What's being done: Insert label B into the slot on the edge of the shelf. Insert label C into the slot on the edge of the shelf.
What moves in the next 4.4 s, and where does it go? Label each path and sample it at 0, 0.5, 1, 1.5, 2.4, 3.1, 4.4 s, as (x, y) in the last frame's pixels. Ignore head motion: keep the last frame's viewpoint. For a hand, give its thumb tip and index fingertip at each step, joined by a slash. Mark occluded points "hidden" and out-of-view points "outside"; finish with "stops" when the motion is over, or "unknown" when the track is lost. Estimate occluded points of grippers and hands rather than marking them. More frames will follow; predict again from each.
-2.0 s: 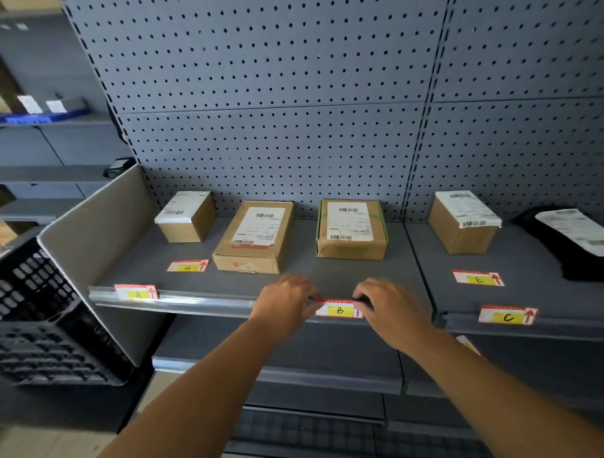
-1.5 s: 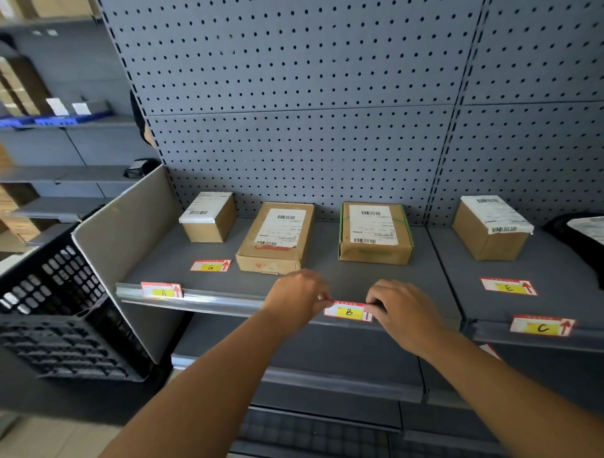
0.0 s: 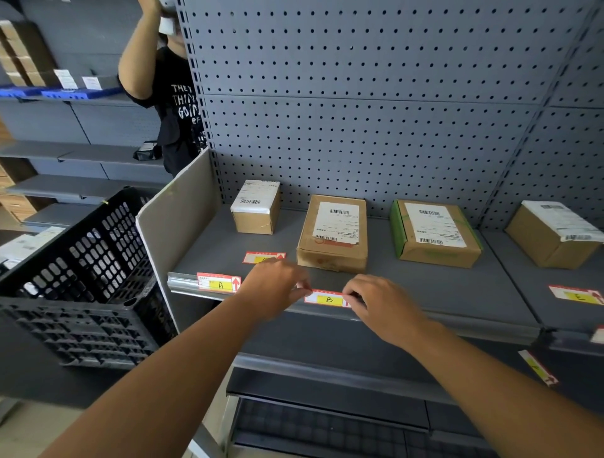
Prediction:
red and yellow label C: (598, 335) (598, 335) (598, 335) (600, 338) (543, 328) (482, 319) (430, 315)
left hand: (311, 289)/(310, 287) (370, 283)/(367, 255) outside/(596, 303) outside (555, 322)/(545, 321) (489, 309)/(480, 308) (430, 303)/(424, 300)
right hand: (347, 293)/(345, 296) (425, 294)/(421, 281) outside outside outside (536, 321)/(535, 324) (467, 313)/(470, 316)

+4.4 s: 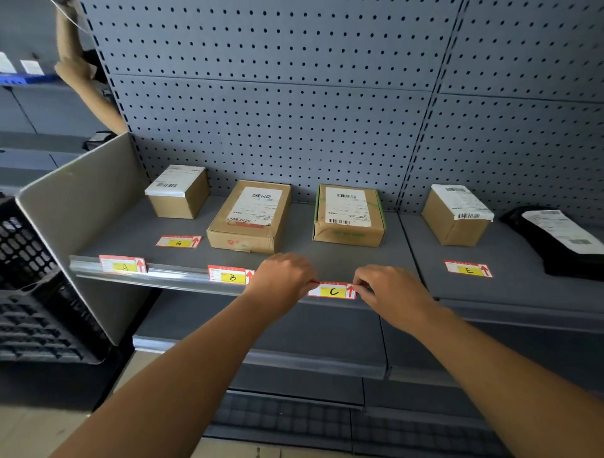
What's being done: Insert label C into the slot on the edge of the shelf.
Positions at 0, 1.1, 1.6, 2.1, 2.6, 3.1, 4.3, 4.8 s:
red and yellow label C: (332, 291) (347, 294) (350, 277) (353, 285) (351, 289) (346, 289) (347, 292) (350, 292)
left hand: (321, 276)/(320, 275) (335, 288)/(327, 278) (334, 274)/(329, 270) (337, 283)/(334, 278) (333, 283)/(329, 279) (328, 282)/(322, 280) (329, 281)/(327, 278) (331, 285)/(328, 281)
right hand: (355, 285)/(359, 288) (372, 287)/(373, 293) (376, 282)/(377, 282) (379, 289)/(379, 287) (376, 291)/(373, 289) (372, 290)/(371, 292) (374, 295)/(375, 296) (375, 290)/(376, 294)

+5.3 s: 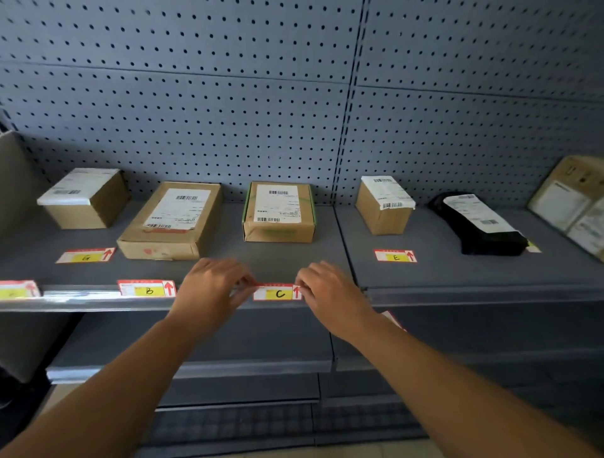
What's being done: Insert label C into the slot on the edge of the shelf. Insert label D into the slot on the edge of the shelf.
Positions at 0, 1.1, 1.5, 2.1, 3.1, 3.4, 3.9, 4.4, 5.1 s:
red and yellow label D: (531, 246) (531, 246) (531, 246) hidden (536, 238) (538, 243) (594, 227) (589, 250) (481, 268)
left hand: (255, 289)/(251, 287) (253, 285)/(250, 282) (264, 277)/(260, 273) (516, 228)/(501, 229) (523, 233)/(512, 236) (524, 233)/(511, 236) (568, 229)/(557, 223) (574, 241)/(565, 234) (453, 261)/(451, 256)
right hand: (300, 286)/(300, 287) (312, 283)/(308, 282) (309, 279)/(311, 271) (558, 241)/(553, 235) (522, 244)/(510, 223) (524, 249)/(517, 227) (581, 224)/(585, 226) (563, 252)/(563, 250) (485, 268)/(488, 269)

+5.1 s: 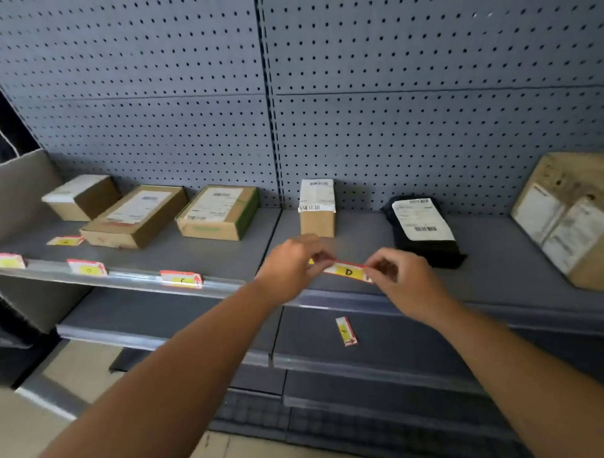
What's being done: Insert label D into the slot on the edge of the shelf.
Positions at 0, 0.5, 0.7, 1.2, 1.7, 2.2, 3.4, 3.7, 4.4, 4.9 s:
red and yellow label D: (347, 271) (301, 277) (301, 278) (299, 281) (297, 282) (301, 286) (295, 285) (292, 286) (292, 287) (286, 287)
left hand: (331, 263)/(333, 258) (299, 273)/(300, 269) (296, 274)/(297, 270) (293, 275)/(294, 271) (292, 277)/(294, 275) (297, 281)/(299, 279) (292, 279)/(288, 279) (288, 281)/(286, 281) (289, 280)/(284, 283) (283, 280)/(278, 282)
right hand: (366, 273)/(365, 274) (327, 274)/(328, 275) (326, 277)/(327, 277) (323, 278)/(323, 279) (323, 279)/(324, 279) (328, 283)/(329, 283) (321, 280)/(324, 283) (318, 282)/(322, 286) (323, 286)/(326, 288) (318, 280)/(322, 283)

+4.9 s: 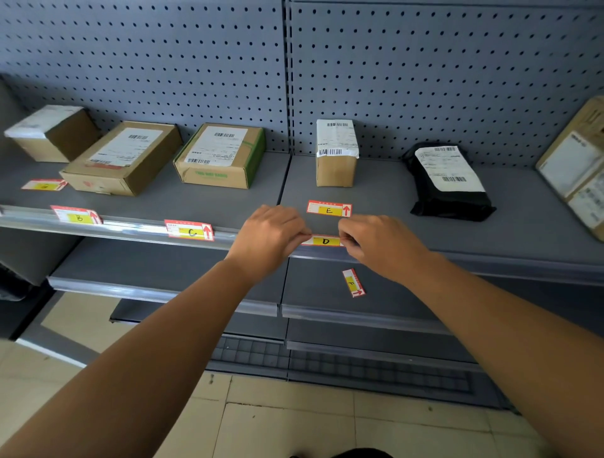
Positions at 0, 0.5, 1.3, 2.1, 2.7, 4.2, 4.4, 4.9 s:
red and yellow label D: (324, 241) (325, 239) (324, 238) (290, 222) (306, 226) (318, 245) stops
left hand: (307, 233)/(301, 236) (306, 232)/(301, 235) (307, 232)/(303, 233) (270, 225)/(266, 223) (286, 227)/(283, 223) (304, 237)/(301, 236) stops
right hand: (345, 234)/(350, 237) (354, 270)/(355, 252) (355, 266)/(351, 248) (334, 273)/(327, 251) (329, 266)/(326, 253) (341, 242)/(341, 240) (343, 243)/(341, 240) (333, 247)/(337, 238)

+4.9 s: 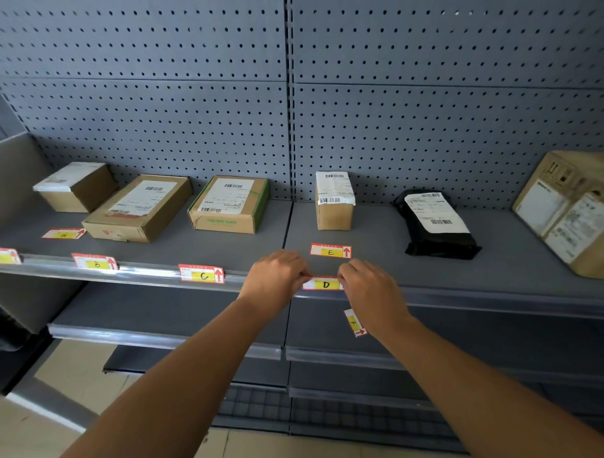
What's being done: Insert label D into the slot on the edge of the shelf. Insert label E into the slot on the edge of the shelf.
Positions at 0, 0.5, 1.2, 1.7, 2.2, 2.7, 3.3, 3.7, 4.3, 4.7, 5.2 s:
red and yellow label E: (330, 251) (330, 251) (331, 250) (329, 246) (389, 251) (481, 268) (464, 292) (463, 291) (456, 297) stops
left hand: (309, 275)/(305, 274) (309, 274)/(307, 274) (290, 271)/(291, 260) (279, 263)/(280, 260) (381, 243)/(381, 236) (478, 260)/(473, 255) (457, 285)/(449, 282) (456, 282)/(451, 280) (444, 292)/(441, 289) stops
right hand: (337, 287)/(340, 278) (343, 282)/(343, 278) (340, 248)/(346, 229) (337, 249)/(341, 241) (402, 247)/(398, 242) (495, 269)/(495, 267) (480, 289)/(481, 291) (482, 287)/(481, 288) (474, 292)/(480, 291) (476, 291)/(482, 292) (478, 289)/(483, 291)

